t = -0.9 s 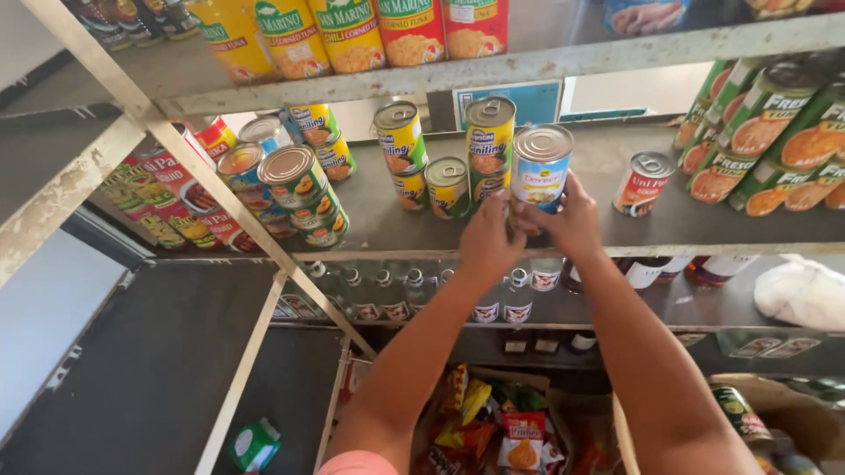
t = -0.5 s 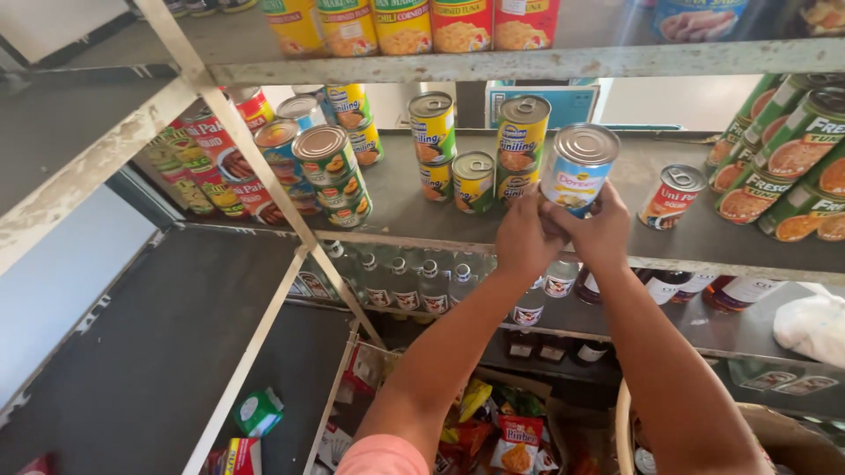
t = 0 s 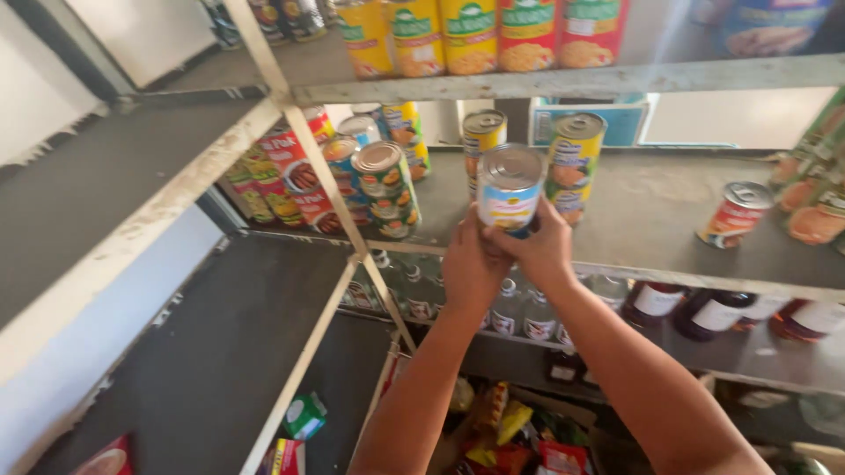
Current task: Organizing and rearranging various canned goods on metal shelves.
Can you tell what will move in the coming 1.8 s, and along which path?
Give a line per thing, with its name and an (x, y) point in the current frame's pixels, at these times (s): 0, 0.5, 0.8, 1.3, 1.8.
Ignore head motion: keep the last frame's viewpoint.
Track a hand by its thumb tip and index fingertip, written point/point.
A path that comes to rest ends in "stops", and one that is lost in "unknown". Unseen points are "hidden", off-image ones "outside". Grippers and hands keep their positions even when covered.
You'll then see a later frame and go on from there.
blue and white milk cans: (508, 195) (435, 183) (430, 172) (425, 165) (417, 159)
left hand: (511, 250)/(472, 205) (436, 224)/(410, 199) (434, 221)/(427, 219) (439, 226)/(433, 224) (436, 230)/(435, 226)
right hand: (489, 231)/(514, 202) (422, 210)/(445, 183) (417, 201)/(443, 181) (415, 191)/(439, 166) (421, 188)/(438, 148)

